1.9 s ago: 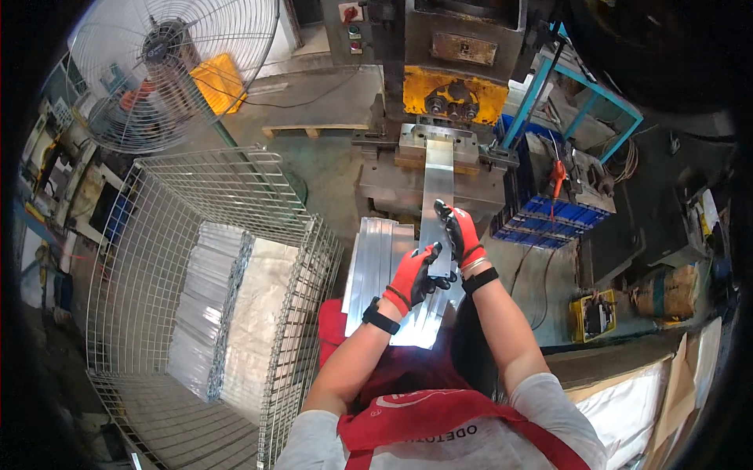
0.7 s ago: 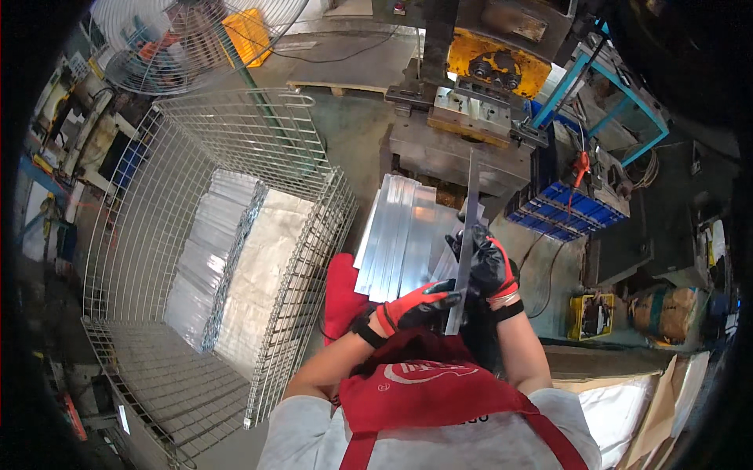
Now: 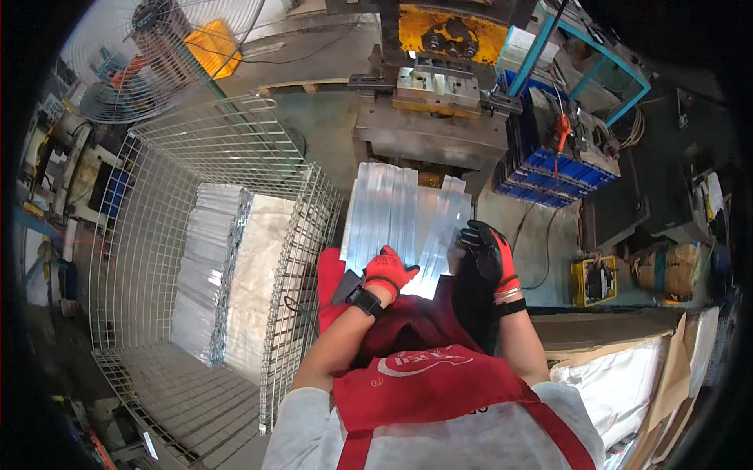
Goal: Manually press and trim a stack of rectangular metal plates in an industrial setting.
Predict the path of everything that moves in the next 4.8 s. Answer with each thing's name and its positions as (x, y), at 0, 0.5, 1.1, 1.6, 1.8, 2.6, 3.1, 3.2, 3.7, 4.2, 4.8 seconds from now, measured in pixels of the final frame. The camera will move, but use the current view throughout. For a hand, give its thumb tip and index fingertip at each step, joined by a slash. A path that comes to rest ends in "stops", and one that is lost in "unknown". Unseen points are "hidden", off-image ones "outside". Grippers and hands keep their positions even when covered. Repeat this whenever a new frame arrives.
rectangular metal plate: (444, 233) (450, 225) (455, 194) (438, 146) (437, 149) (438, 148) (439, 150) (437, 148) (455, 192) (454, 186) (436, 146)
left hand: (418, 271)/(384, 247) (436, 280)/(434, 250) (437, 250)/(437, 226) (425, 189)/(447, 194) (430, 190)/(445, 197) (432, 188)/(445, 192) (431, 189)/(442, 192) (431, 188)/(442, 193) (401, 245)/(395, 239) (410, 232)/(422, 225) (435, 186)/(446, 192)
right hand: (484, 232)/(472, 225) (476, 244)/(473, 228) (461, 192)/(455, 192) (443, 137)/(437, 140) (447, 140)/(436, 139) (443, 148)/(435, 150) (442, 149)/(434, 152) (442, 147)/(433, 150) (443, 218)/(438, 177) (455, 163)/(456, 170) (442, 141)/(436, 144)

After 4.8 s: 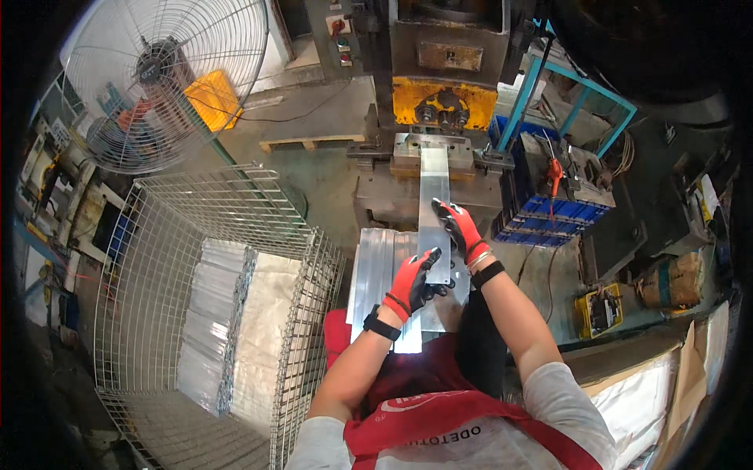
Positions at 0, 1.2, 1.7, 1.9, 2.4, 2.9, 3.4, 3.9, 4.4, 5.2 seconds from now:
rectangular metal plate: (434, 211) (437, 215) (451, 247) (451, 272) (414, 282) hidden hidden hidden hidden hidden
stack of loose metal plates: (384, 282) (384, 282) (384, 282) (384, 282) (384, 282) (393, 289) (397, 285) (401, 290) (403, 298) (424, 273)
left hand: (435, 252)/(445, 257) (441, 260)/(447, 256) (445, 311)/(458, 306) (444, 339)/(457, 333) (431, 340)/(400, 331) (370, 320)/(343, 315) (373, 326)/(378, 323) (369, 325)/(376, 323) (386, 339)/(391, 334) (398, 330)/(409, 321)
right hand: (440, 205)/(434, 207) (439, 205)/(438, 213) (462, 246)/(448, 242) (462, 273)/(441, 270) (426, 303)/(426, 289) (436, 308)/(444, 307) (430, 335)/(437, 330) (429, 343)/(419, 330) (424, 348)/(413, 343) (439, 316)/(434, 309)

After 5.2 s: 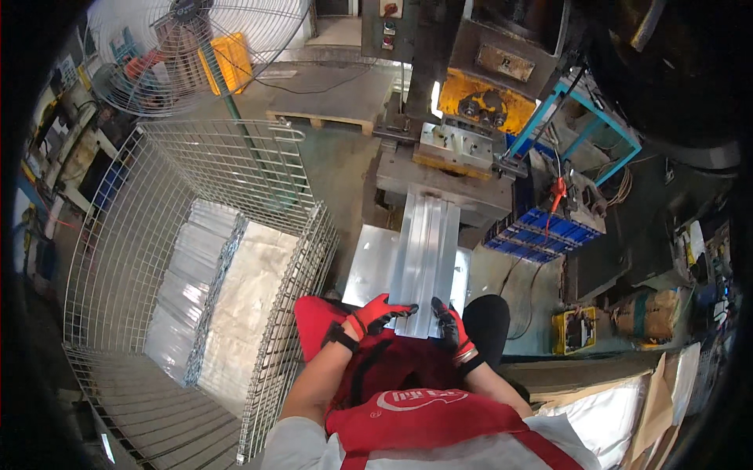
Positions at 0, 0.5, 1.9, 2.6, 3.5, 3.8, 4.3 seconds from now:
stack of loose metal plates: (425, 263) (422, 265) (418, 338) outside outside (172, 462) (143, 353)
left hand: (397, 314)/(408, 307) (405, 320)/(412, 313) (460, 438)/(445, 417) outside outside outside (206, 407)/(174, 372)
right hand: (436, 306)/(429, 300) (442, 318)/(436, 305) (477, 406)/(462, 380) outside outside outside/(203, 464) (202, 371)/(188, 338)

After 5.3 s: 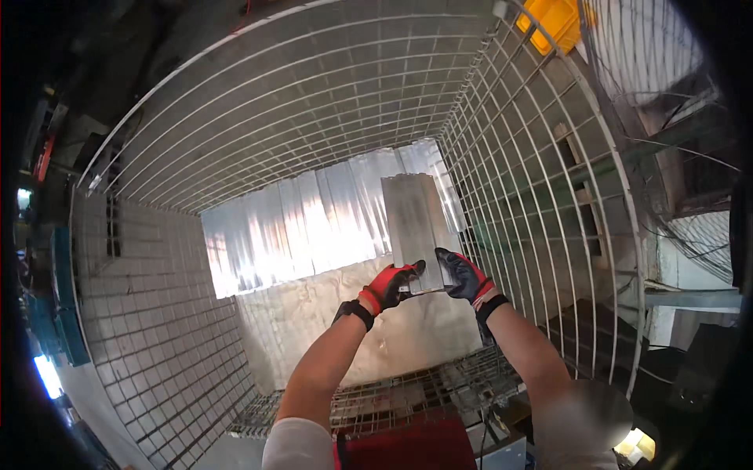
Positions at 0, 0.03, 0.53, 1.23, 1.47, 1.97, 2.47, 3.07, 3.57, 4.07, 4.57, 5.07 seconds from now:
stack of loose metal plates: (419, 231) (416, 227) (416, 194) stops
left hand: (407, 298)/(419, 269) (408, 291)/(419, 264) (403, 248)/(413, 231) (421, 234)/(425, 235) (420, 241)/(419, 239) (415, 256)/(423, 262) (406, 232)/(426, 233) (407, 249)/(419, 255) (404, 242)/(415, 244) (408, 241)/(418, 246) (424, 344)/(423, 330) (359, 467)/(360, 457)
right hand: (445, 266)/(437, 252) (445, 263)/(436, 247) (436, 218)/(428, 215) (432, 225)/(448, 223) (432, 226)/(449, 220) (457, 247)/(454, 243) (457, 234)/(447, 230) (448, 248)/(441, 241) (448, 242)/(441, 239) (447, 234)/(441, 235) (408, 317)/(407, 304) outside/(332, 458)

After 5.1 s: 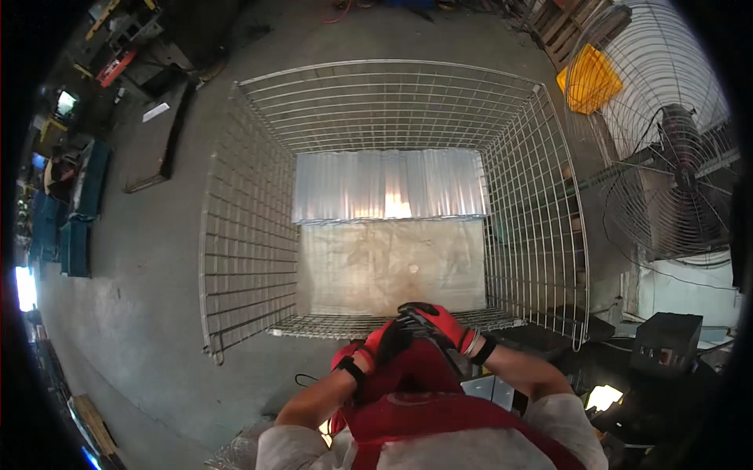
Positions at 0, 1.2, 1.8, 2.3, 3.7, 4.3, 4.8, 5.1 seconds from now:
left hand: (407, 342)/(412, 330) (237, 360)/(259, 367) (252, 399)/(257, 405) outside outside outside outside outside
right hand: (416, 316)/(405, 309) (283, 372)/(287, 363) (264, 423)/(266, 413) outside outside outside outside outside

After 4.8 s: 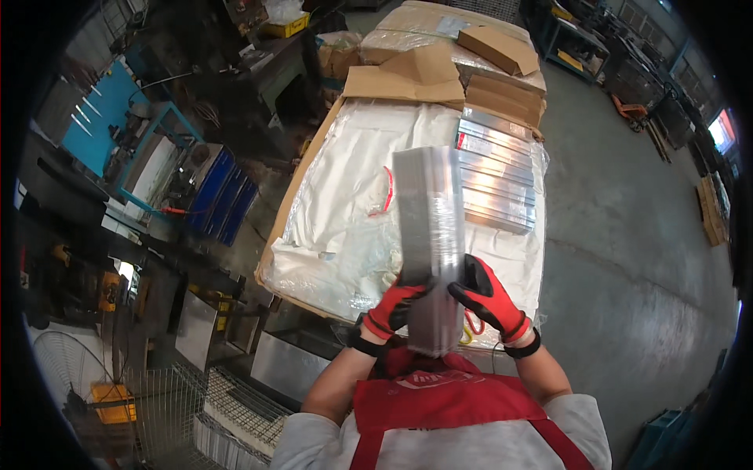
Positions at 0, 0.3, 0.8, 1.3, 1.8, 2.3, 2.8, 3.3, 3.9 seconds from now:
plastic-wrapped bundle of metal plates: (431, 244) (398, 252) (400, 268) (421, 251) (430, 260) (424, 270) (420, 278) (417, 283) (429, 263)
left hand: (424, 284)/(429, 263) (405, 302)/(389, 261) (416, 320)/(382, 269) (438, 313)/(390, 261) (420, 312)/(403, 255) (421, 328)/(392, 269) (422, 337)/(390, 278) (420, 338)/(387, 284) (407, 270)/(400, 236)
right hand: (451, 295)/(461, 257) (460, 265)/(471, 229) (454, 256)/(456, 238) (433, 257)/(429, 229) (465, 254)/(450, 235) (437, 267)/(454, 217) (439, 270)/(439, 232) (429, 278)/(432, 236) (463, 224)/(452, 203)

